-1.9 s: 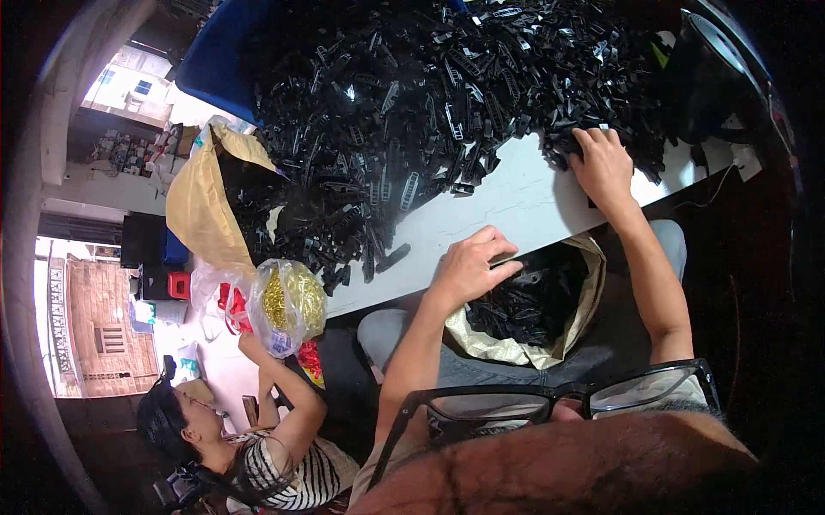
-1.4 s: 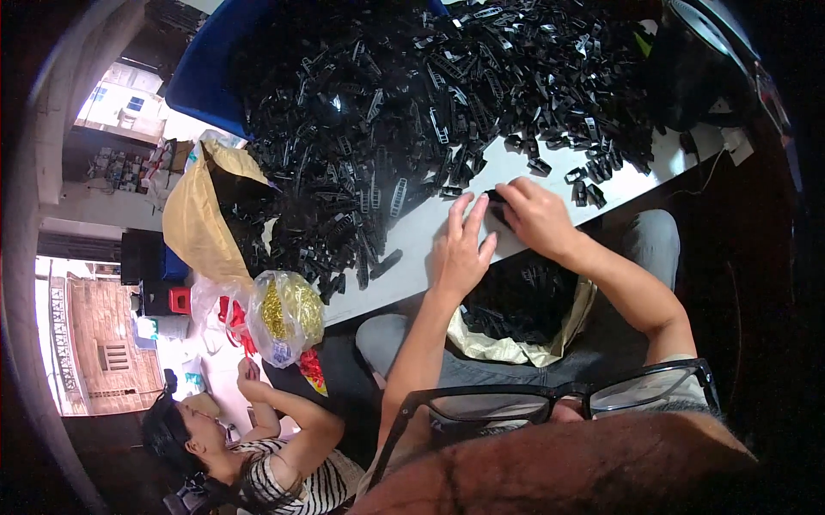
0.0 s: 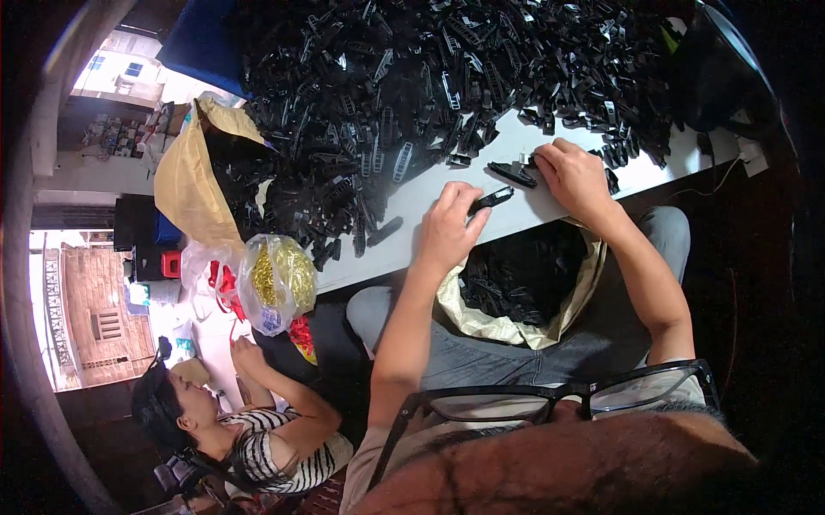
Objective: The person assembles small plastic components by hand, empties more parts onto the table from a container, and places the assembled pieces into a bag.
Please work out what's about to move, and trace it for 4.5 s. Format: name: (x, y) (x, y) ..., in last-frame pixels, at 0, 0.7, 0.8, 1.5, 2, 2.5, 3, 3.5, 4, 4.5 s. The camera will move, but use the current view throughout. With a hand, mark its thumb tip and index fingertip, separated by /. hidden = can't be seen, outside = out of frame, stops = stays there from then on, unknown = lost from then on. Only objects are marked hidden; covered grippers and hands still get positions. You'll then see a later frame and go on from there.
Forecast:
long black plastic clip: (512, 174) (512, 174) (512, 174) (508, 182) (497, 198) (491, 202) (501, 209) hidden hidden hidden
small black plastic piece: (531, 161) (511, 212) (508, 211) hidden hidden hidden hidden hidden hidden hidden
small black plastic piece: hidden hidden hidden (566, 169) (543, 181) (539, 176) (523, 205) hidden hidden hidden
small black plastic piece: hidden hidden hidden hidden hidden hidden hidden hidden (483, 180) (514, 179)
left hand: (488, 212)/(478, 200) (485, 223)/(484, 208) (487, 225)/(488, 210) (500, 198)/(500, 179) (491, 217)/(484, 209) (483, 213)/(478, 199) (492, 219)/(490, 205) (466, 203)/(457, 183) (457, 204)/(445, 193) (458, 205)/(455, 180)
right hand: (540, 163)/(538, 150) (521, 220)/(520, 206) (517, 222)/(516, 208) (564, 185)/(558, 175) (541, 197)/(530, 184) (539, 187)/(544, 172) (528, 215)/(519, 198) (481, 187)/(470, 167) (498, 185)/(489, 173) (508, 183)/(511, 167)

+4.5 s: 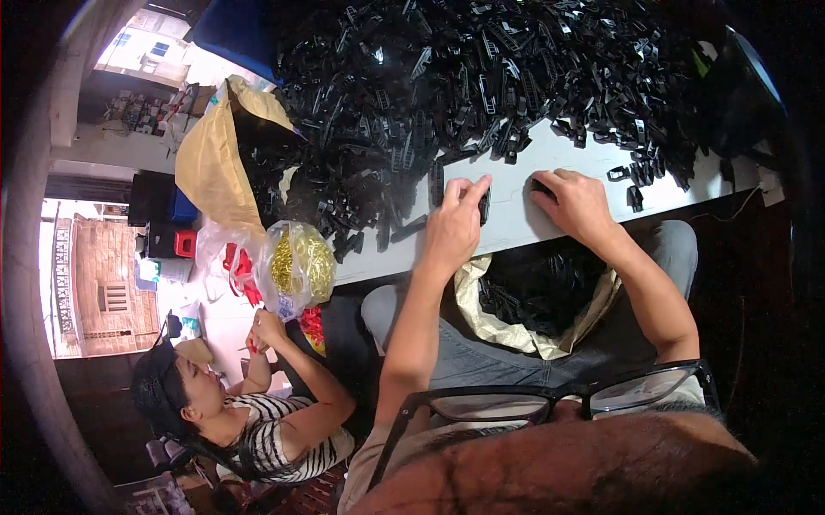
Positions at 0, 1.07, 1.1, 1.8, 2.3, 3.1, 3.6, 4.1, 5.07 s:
long black plastic clip: (483, 206) (515, 234) (515, 234) (515, 234) (515, 234) (515, 234) (515, 234) (530, 229) (525, 217)
long black plastic clip: hidden hidden hidden (499, 203) (486, 180) (492, 192) (508, 205) hidden hidden
small black plastic piece: hidden hidden hidden hidden (554, 173) (536, 188) (528, 205) hidden hidden
left hand: (485, 209)/(483, 184) (460, 201)/(449, 182) (456, 200)/(446, 183) (490, 215)/(480, 211) (493, 205)/(488, 190) (490, 204)/(503, 183) (503, 215)/(501, 199) (516, 222)/(512, 201) (512, 210)/(522, 192)
right hand: (536, 192)/(539, 176) (508, 173)/(504, 148) (511, 172)/(507, 148) (544, 180)/(543, 165) (553, 182)/(560, 168) (538, 198)/(539, 182) (536, 215)/(531, 198) (556, 169)/(555, 147) (560, 179)/(570, 170)

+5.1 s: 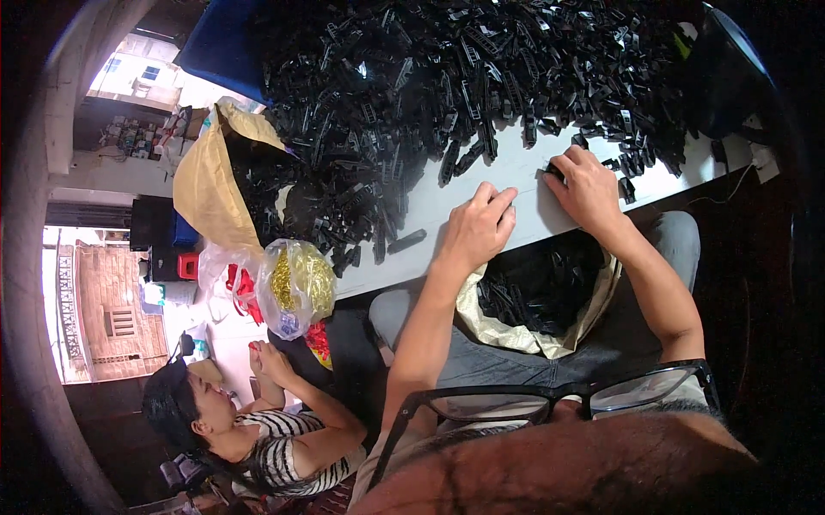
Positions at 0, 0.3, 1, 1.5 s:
small black plastic piece: (554, 170) (546, 179) (523, 213) hidden
left hand: (504, 213)/(513, 194) (502, 220)/(514, 205) (510, 227)/(509, 211) (475, 175)/(465, 157)
right hand: (551, 178)/(560, 167) (545, 187)/(549, 172) (528, 219)/(528, 203) (563, 159)/(561, 150)

